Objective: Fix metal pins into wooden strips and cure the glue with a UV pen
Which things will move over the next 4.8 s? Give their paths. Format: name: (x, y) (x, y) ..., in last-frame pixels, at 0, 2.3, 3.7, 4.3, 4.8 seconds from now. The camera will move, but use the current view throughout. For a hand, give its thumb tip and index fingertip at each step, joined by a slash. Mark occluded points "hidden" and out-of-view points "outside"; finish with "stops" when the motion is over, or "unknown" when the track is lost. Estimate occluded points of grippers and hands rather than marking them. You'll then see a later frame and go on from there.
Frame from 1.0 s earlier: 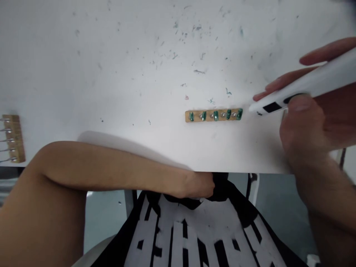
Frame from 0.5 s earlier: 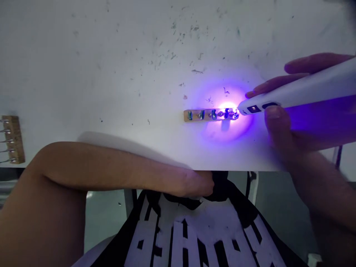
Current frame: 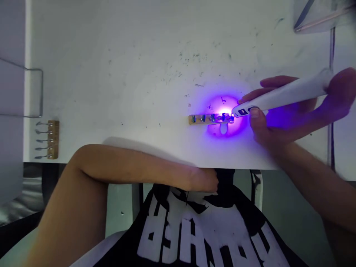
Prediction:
white UV curing pen: (284, 96) (274, 99) (273, 94) (273, 99) (269, 100)
left hand: (201, 180)/(198, 186) (199, 156)/(195, 150) (188, 130)/(188, 98) stops
right hand: (245, 110)/(302, 62) (241, 119)/(319, 86) (234, 121)/(315, 81) (232, 125)/(314, 85) (232, 124)/(308, 88)

